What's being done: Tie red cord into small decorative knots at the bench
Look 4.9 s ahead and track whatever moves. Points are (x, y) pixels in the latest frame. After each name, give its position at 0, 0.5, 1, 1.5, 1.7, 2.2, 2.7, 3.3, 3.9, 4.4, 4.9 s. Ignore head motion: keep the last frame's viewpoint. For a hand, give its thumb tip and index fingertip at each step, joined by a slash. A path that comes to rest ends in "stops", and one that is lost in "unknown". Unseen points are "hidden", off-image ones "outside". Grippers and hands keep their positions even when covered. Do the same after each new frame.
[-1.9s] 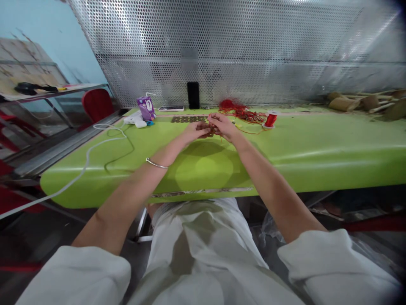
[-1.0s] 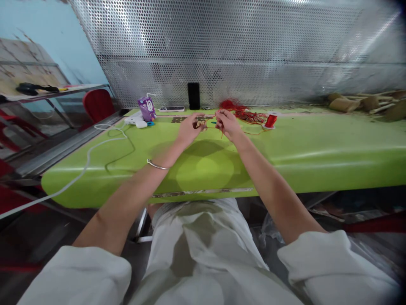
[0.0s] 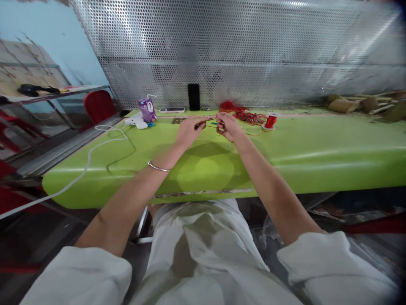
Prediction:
left hand: (205, 125)/(212, 121) (204, 124)/(208, 123) (201, 124)/(206, 124) (202, 126)/(205, 125) (203, 126)/(206, 126) (203, 127)/(207, 122) (205, 127)/(208, 127) (206, 127)/(206, 128) (210, 129)/(209, 129) (207, 125)/(206, 124) (206, 124)/(204, 124)
right hand: (215, 113)/(219, 116) (210, 125)/(213, 128) (210, 127)/(209, 126) (211, 124)/(208, 123) (208, 124)/(205, 123) (208, 125)/(205, 124) (207, 125)/(204, 125) (207, 124)/(202, 122) (208, 123)/(206, 120) (207, 122)/(206, 123) (206, 126)/(204, 123)

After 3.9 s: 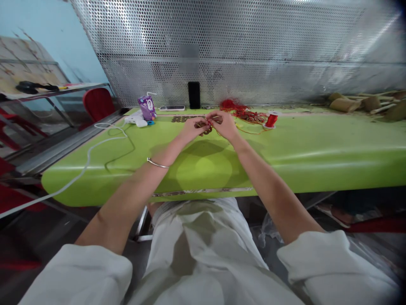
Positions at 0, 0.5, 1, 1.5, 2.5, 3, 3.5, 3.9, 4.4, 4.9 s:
left hand: (211, 127)/(209, 127) (208, 123)/(206, 122) (206, 123)/(204, 122) (206, 123)/(205, 123) (204, 120)/(204, 120) (205, 121)/(205, 119) (205, 121)/(206, 120) (207, 121)/(209, 120) (204, 117)/(206, 116) (206, 121)/(208, 120)

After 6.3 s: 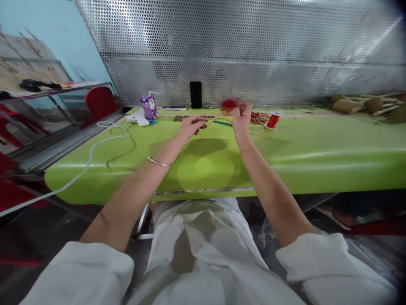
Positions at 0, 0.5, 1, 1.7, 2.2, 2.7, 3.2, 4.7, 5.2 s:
left hand: (203, 124)/(207, 121) (204, 119)/(206, 117) (204, 121)/(206, 119) (209, 127)/(210, 129) (208, 123)/(209, 125) (209, 125)/(209, 128) (209, 126)/(211, 128) (211, 126)/(211, 128) (207, 120)/(208, 123)
right hand: (232, 104)/(230, 102) (208, 123)/(210, 122) (206, 123)/(207, 120) (211, 120)/(209, 120) (211, 124)/(210, 119) (210, 120)/(206, 121) stops

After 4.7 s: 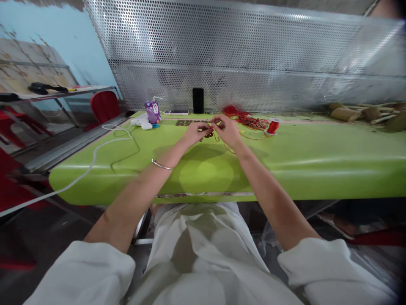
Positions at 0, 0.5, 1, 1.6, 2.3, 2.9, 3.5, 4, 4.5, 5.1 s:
left hand: (213, 130)/(212, 133) (209, 125)/(210, 128) (210, 126)/(211, 129) (208, 124)/(210, 126) (205, 121)/(207, 122) (205, 125)/(205, 124) (203, 122)/(205, 122) (205, 123)/(207, 124) (206, 125)/(208, 125) (205, 127)/(206, 128)
right hand: (212, 124)/(210, 123) (210, 126)/(208, 124) (208, 129)/(208, 125) (208, 130)/(210, 124) (209, 123)/(208, 124) (208, 125)/(208, 126) (204, 127)/(205, 130) (206, 125)/(207, 130) (205, 127)/(204, 133) (204, 129)/(205, 136)

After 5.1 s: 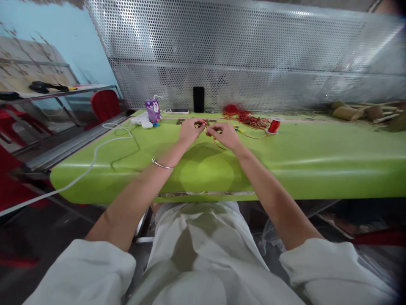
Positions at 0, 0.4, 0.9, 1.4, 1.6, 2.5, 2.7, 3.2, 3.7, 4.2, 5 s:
right hand: (204, 128)/(205, 135) (206, 130)/(210, 136) (207, 136)/(210, 140) (206, 131)/(207, 136) (206, 127)/(208, 130) (210, 128)/(210, 127) (209, 126)/(210, 125) (209, 127)/(212, 125) (212, 126)/(213, 126) (212, 127)/(212, 128) (211, 129)/(210, 125)

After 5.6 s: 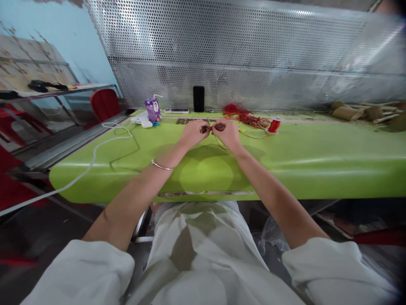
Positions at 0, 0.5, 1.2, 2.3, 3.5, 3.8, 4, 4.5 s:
left hand: (209, 131)/(210, 130) (209, 128)/(209, 130) (209, 129)/(210, 129) (212, 126)/(211, 129) (214, 135)/(214, 138) (215, 128)/(213, 137) (214, 129)/(212, 136) (211, 127)/(211, 130)
right hand: (212, 129)/(211, 129) (211, 128)/(209, 128) (211, 129)/(211, 129) (211, 127)/(210, 126) (215, 93)/(216, 99) (213, 97)/(215, 101) (215, 97)/(215, 101) (218, 103)/(219, 99)

